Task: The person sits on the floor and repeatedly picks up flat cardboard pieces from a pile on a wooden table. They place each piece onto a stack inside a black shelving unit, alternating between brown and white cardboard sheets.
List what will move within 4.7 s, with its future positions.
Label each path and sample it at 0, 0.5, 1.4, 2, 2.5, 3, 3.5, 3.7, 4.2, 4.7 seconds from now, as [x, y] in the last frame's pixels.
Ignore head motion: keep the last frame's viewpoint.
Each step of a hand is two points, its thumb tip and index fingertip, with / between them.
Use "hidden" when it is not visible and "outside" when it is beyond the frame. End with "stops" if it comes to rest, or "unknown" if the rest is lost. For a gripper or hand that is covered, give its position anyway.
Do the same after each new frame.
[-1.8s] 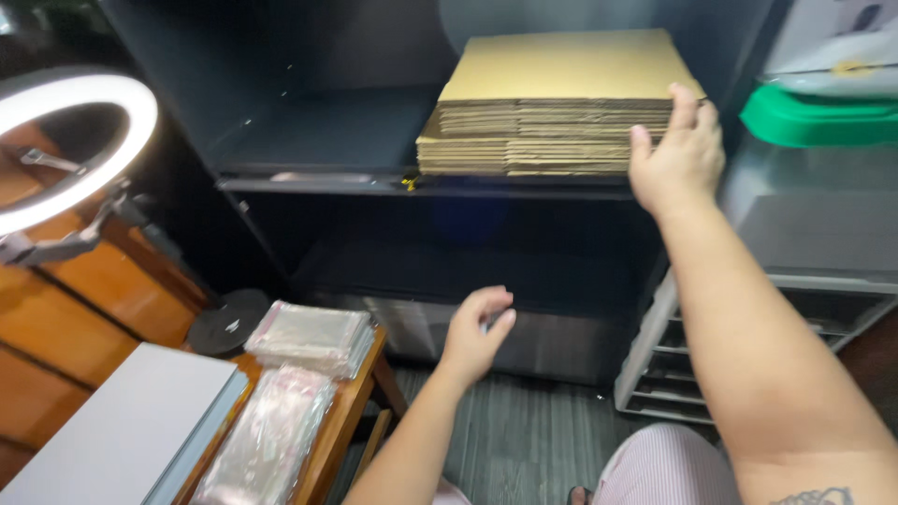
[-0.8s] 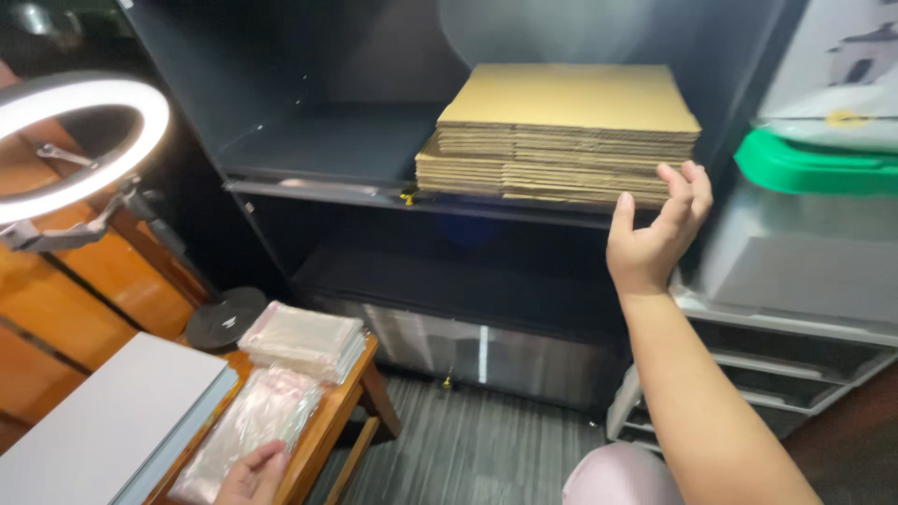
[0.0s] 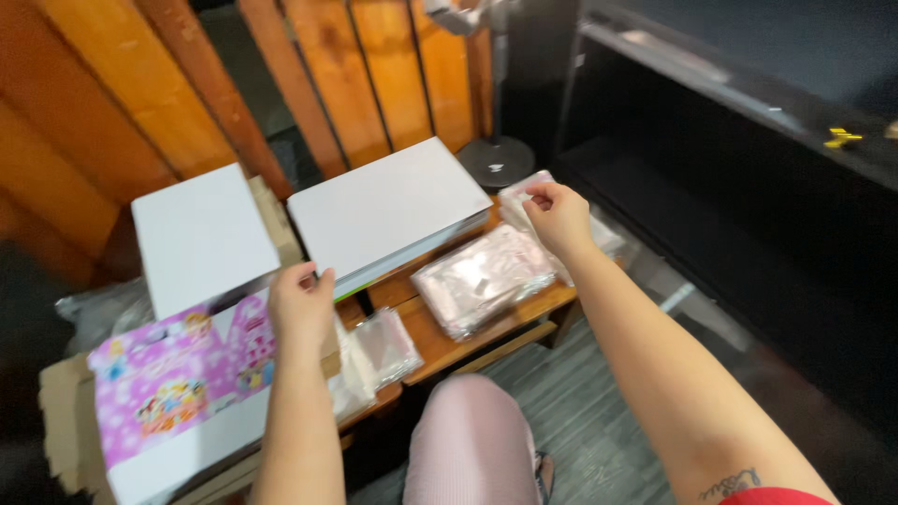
white cardboard sheet: [389, 208] [383, 207] [391, 209] [412, 224] [565, 223] outside outside outside outside outside
left hand: [331, 273]/[312, 267] [342, 285]/[317, 290] [317, 281]/[308, 276] [344, 291]/[339, 273] unknown
right hand: [528, 205]/[529, 192] [476, 215]/[483, 204] [492, 198]/[497, 193] [524, 244]/[519, 229] [781, 231]/[759, 199] outside outside outside outside outside

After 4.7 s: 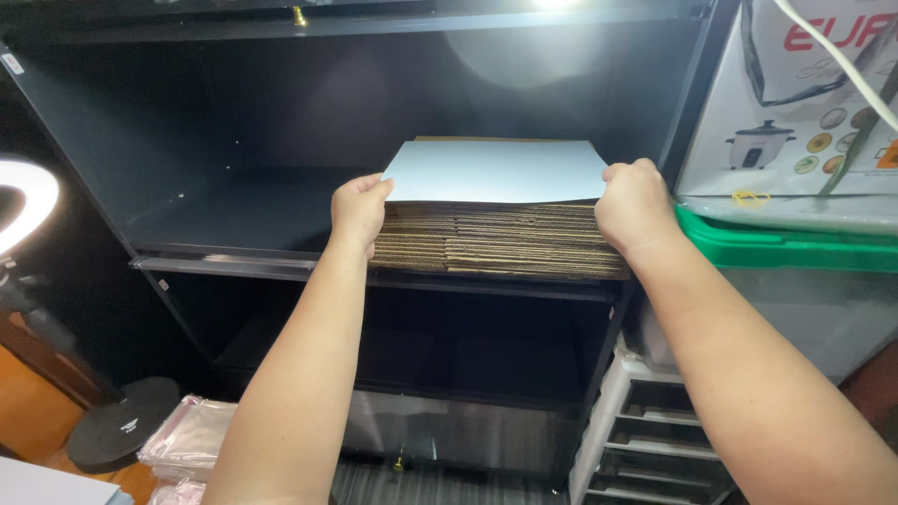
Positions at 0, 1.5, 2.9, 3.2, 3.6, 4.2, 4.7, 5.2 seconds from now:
left hand: [392, 182]/[381, 177] [395, 198]/[383, 183] [398, 203]/[386, 183] [398, 203]/[384, 182] [398, 204]/[385, 183] [385, 224]/[377, 199] [137, 463]/[139, 442] outside
right hand: [619, 179]/[610, 182] [580, 207]/[584, 196] [609, 211]/[614, 196] [613, 209]/[617, 196] [612, 213]/[612, 203] [600, 227]/[611, 209] [392, 305]/[388, 293] [152, 467]/[141, 457]

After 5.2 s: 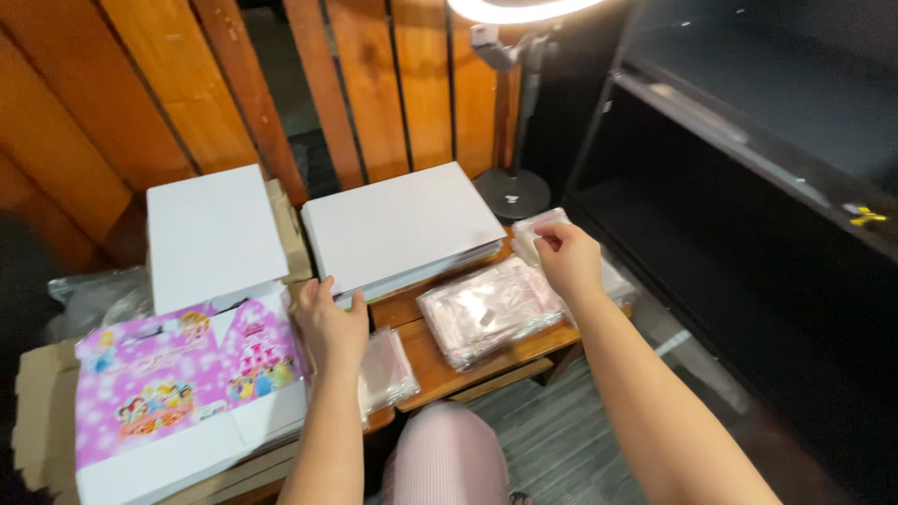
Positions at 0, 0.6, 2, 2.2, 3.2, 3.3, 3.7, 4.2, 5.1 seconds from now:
white cardboard sheet: [403, 224] [399, 221] [415, 238] [418, 243] [418, 239] [415, 240] [429, 256] [572, 305] outside
left hand: [359, 294]/[332, 280] [361, 301]/[325, 290] [357, 311]/[332, 302] [370, 315]/[329, 304] [363, 289]/[333, 296] [355, 290]/[330, 296] [356, 310]/[330, 300] [438, 326]/[417, 292] outside
right hand: [540, 244]/[539, 232] [498, 247]/[507, 234] [525, 254]/[528, 243] [521, 263]/[523, 250] [518, 248]/[523, 243] [516, 246]/[520, 241] [525, 276]/[527, 253] [678, 331]/[663, 289] outside

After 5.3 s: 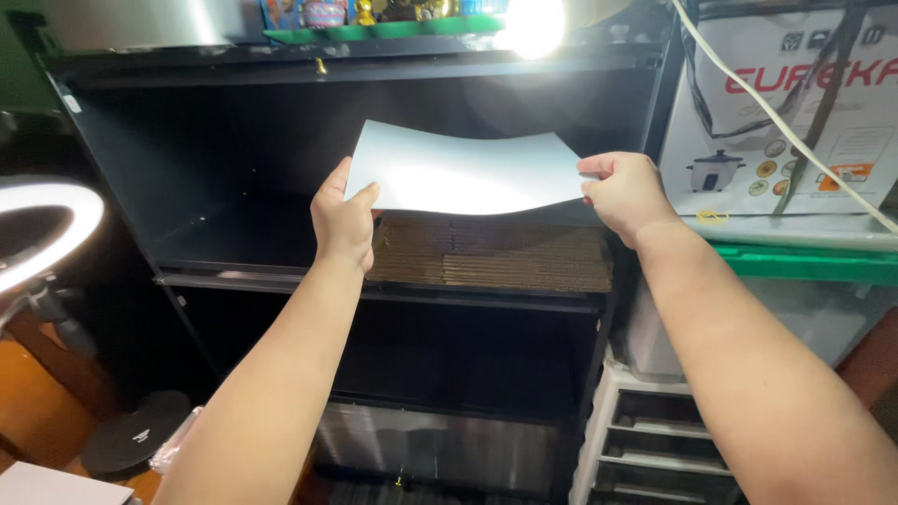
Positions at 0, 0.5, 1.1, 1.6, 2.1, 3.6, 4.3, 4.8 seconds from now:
white cardboard sheet: [467, 173] [484, 184] [488, 190] [485, 192] [488, 193] stops
left hand: [377, 184]/[346, 159] [397, 182]/[374, 159] [401, 186]/[382, 166] [403, 192]/[383, 177] [430, 219]/[385, 190] [429, 216]/[389, 193] [429, 217]/[392, 195] [415, 211]/[391, 194]
right hand: [584, 191]/[579, 166] [581, 193]/[583, 176] [583, 199]/[585, 183] [586, 201]/[587, 190] [587, 207]/[587, 195] [569, 226]/[590, 215] [571, 227]/[590, 210] [574, 227]/[584, 217]

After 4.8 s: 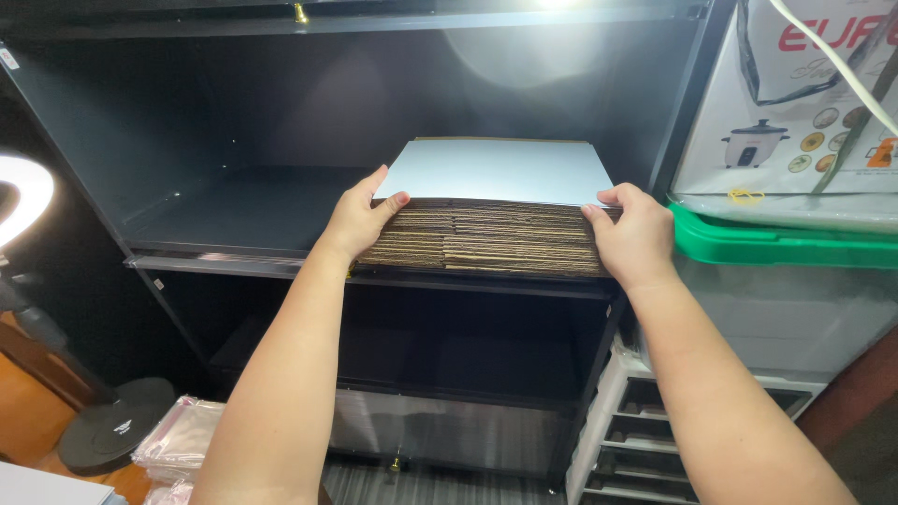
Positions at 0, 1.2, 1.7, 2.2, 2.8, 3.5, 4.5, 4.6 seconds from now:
white cardboard sheet: [498, 171] [510, 186] stops
white cardboard sheet: [49, 487] [49, 487] [49, 487] [49, 487] outside outside outside outside
left hand: [411, 189]/[384, 169] outside outside outside outside outside outside outside
right hand: [589, 207]/[601, 196] [291, 355]/[279, 347] [127, 484]/[121, 456] [112, 491]/[121, 475] [111, 496]/[113, 486] [94, 485]/[104, 475] [179, 478]/[186, 454] [180, 482]/[185, 456]

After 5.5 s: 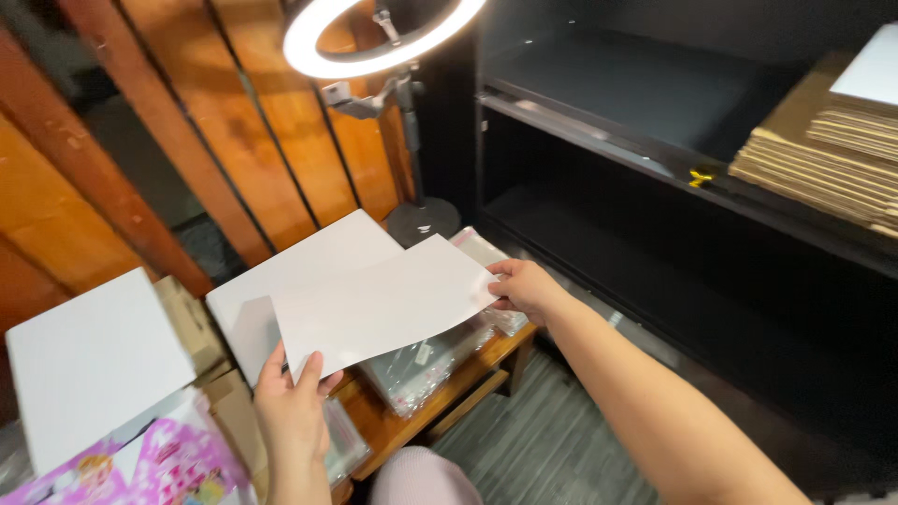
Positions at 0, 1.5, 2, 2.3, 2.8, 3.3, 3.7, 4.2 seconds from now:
white cardboard sheet: [386, 306] outside outside outside outside outside outside outside
left hand: [312, 357]/[291, 336] outside outside outside/[884, 1] outside/[868, 21] [890, 67]/[855, 40] outside/[855, 60] [895, 89]/[853, 51]
right hand: [490, 290]/[480, 277] outside outside outside outside outside outside outside

